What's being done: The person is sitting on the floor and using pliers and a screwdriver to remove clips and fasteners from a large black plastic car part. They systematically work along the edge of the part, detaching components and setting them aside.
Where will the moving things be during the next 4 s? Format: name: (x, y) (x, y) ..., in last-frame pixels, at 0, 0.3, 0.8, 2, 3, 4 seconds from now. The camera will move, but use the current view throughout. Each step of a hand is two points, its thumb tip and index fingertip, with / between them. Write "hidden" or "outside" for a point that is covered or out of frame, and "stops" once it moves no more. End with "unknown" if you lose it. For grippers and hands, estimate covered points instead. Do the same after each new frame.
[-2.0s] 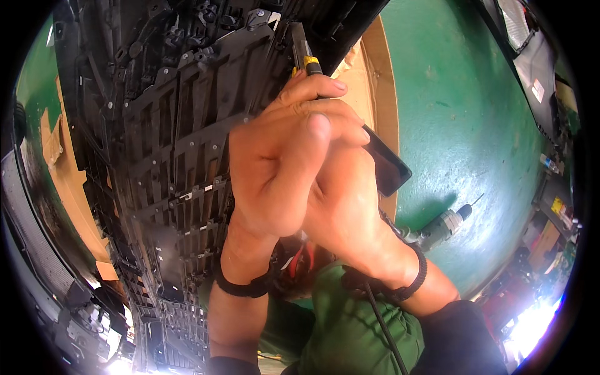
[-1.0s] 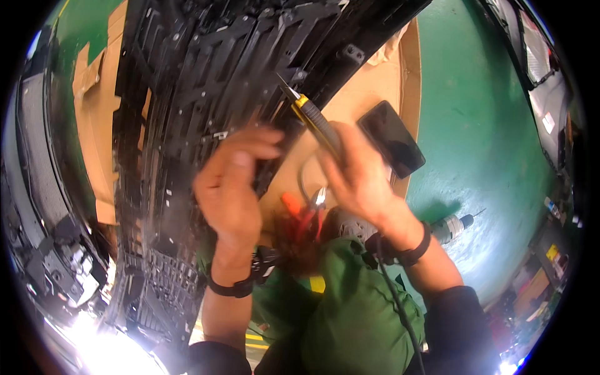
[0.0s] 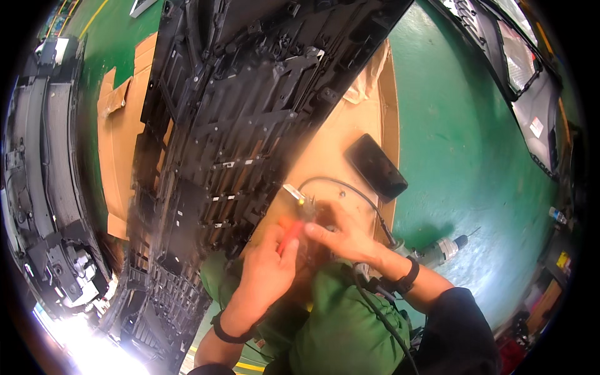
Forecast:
red-handled cutting pliers: (293, 231) (313, 121) (306, 88) (319, 89) (346, 105) (332, 110)
left hand: (292, 242)/(283, 233) (309, 145)/(299, 132) (310, 133)/(301, 121) (293, 93)/(302, 95) (343, 123)/(343, 126) (334, 123)/(320, 123)
right hand: (307, 228)/(317, 207) (306, 130)/(273, 139) (299, 126)/(266, 98) (303, 113)/(291, 109) (365, 139)/(347, 131) (312, 140)/(302, 140)

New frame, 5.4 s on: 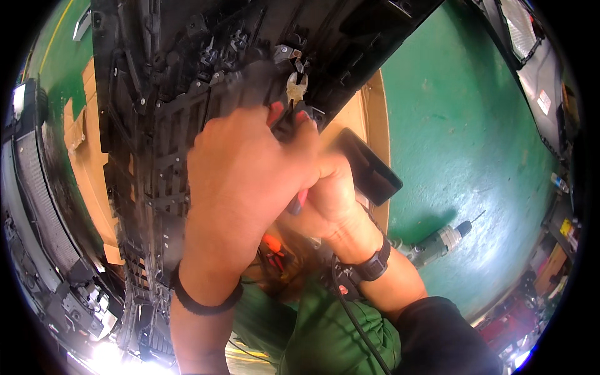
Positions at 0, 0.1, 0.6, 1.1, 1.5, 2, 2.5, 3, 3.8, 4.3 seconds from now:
red-handled cutting pliers: (291, 117) (293, 113) (295, 109) (293, 105) (295, 108) (290, 106) (311, 112) (312, 161) (305, 121) (319, 126)
left hand: (302, 120)/(265, 138) (306, 117)/(265, 133) (301, 113)/(264, 130) (300, 110)/(296, 139) (294, 116)/(285, 123) (294, 105)/(266, 111) (207, 161)/(205, 162) (220, 163)/(215, 164) stops
right hand: (304, 182)/(278, 165) (310, 178)/(282, 158) (301, 159)/(266, 135) (276, 159)/(267, 161) (280, 151)/(272, 159) (280, 153)/(260, 137) (347, 149)/(318, 133) (310, 207)/(289, 182) (304, 154)/(263, 116) (309, 186)/(287, 152)

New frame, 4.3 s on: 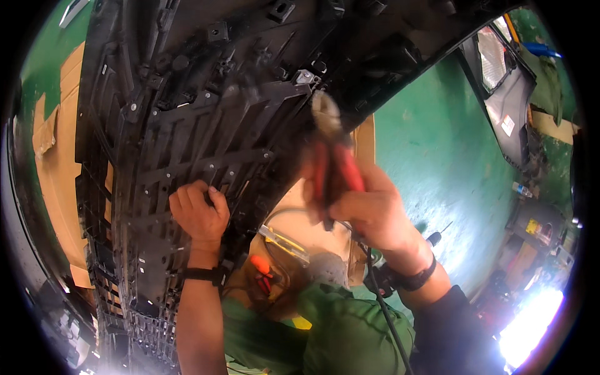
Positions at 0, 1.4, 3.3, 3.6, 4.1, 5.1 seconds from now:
yellow and black utility knife: (284, 244) (284, 244) (274, 235) (277, 249) (338, 133) (335, 125)
red-handled cutting pliers: (333, 155) (336, 145) (315, 221) stops
left hand: (209, 185)/(204, 186) (212, 186)/(206, 185) (176, 221)/(175, 217) (176, 205)/(172, 210) (176, 209)/(172, 215) (175, 209)/(172, 218)
right hand: (334, 209)/(310, 178) (354, 176)/(318, 154) (289, 250)/(289, 226) (288, 254)/(293, 240) (334, 152)/(347, 148) (336, 146)/(351, 153)

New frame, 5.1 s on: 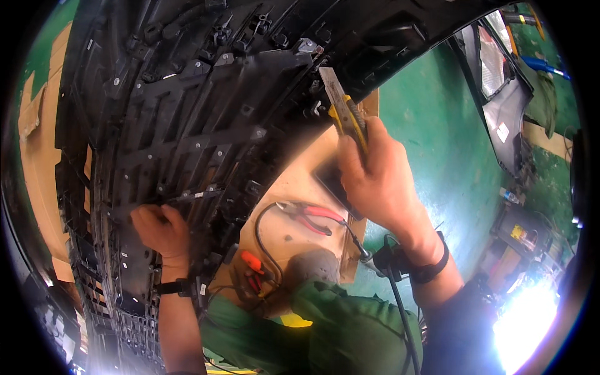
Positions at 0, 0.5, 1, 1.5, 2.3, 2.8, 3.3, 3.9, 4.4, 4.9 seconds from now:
yellow and black utility knife: (348, 119) (350, 108) (324, 84) (327, 77) (324, 70) (315, 72) (305, 67) (308, 74) (368, 152) (397, 105)
left hand: (161, 203)/(158, 213) (401, 198)/(404, 149) (398, 147)/(402, 136) (414, 131)/(413, 121) (399, 156)/(404, 117) (384, 145)/(381, 103) (378, 106)/(377, 89) (367, 91)/(376, 79) (209, 192)/(203, 186) (177, 199)/(172, 196)
right hand: (343, 140)/(357, 149) (341, 137)/(355, 144) (333, 143)/(347, 142) (322, 145)/(334, 135) (321, 146)/(328, 129) (325, 148)/(324, 132) (337, 147)/(328, 120) (343, 141)/(340, 131) (362, 175)/(370, 165) (389, 112)/(389, 111)

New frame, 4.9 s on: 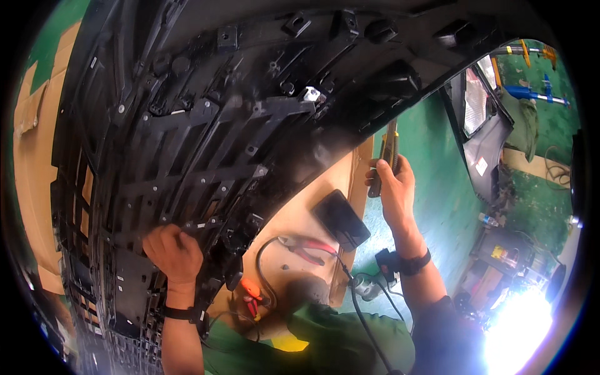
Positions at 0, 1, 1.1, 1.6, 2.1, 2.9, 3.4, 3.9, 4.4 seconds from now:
large black plastic car bumper with grille: (136, 277) (131, 285) (132, 285) (134, 297) (132, 304) (130, 294) (124, 308) (126, 308) (126, 326)
left hand: (180, 233)/(175, 229) (179, 232)/(174, 227) (179, 231)/(174, 227) (179, 229)/(174, 226) (180, 229)/(174, 225) (185, 228)/(180, 223) (190, 236)/(180, 227) (201, 311)/(185, 300) (207, 313)/(202, 302)
right hand: (379, 162)/(379, 159) (365, 124)/(354, 82) (360, 124)/(350, 82) (365, 132)/(351, 84) (370, 130)/(351, 82) (386, 113)/(356, 74) (384, 116)/(342, 74) (354, 114)/(331, 105) (238, 288)/(231, 274)

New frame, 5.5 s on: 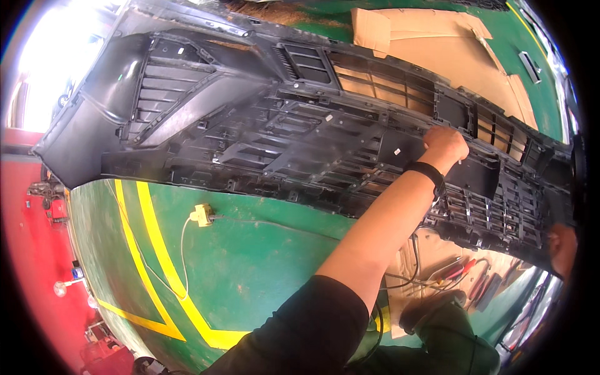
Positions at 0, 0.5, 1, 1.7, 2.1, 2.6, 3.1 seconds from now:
large black plastic car bumper with grille: (422, 164) (429, 163) (430, 161) (448, 167) (448, 168) (443, 164) (431, 156)
left hand: (455, 153)/(449, 146) (460, 141)/(451, 134) (470, 144)/(456, 131) (385, 98)/(359, 100) (288, 91)/(258, 121) (239, 103)/(212, 118) (270, 97)/(251, 100)
right hand: (532, 248)/(532, 243) outside/(471, 365) (543, 291)/(543, 294) (446, 200)/(447, 190) (399, 194)/(401, 165) (408, 199)/(405, 170) (410, 199)/(410, 176)

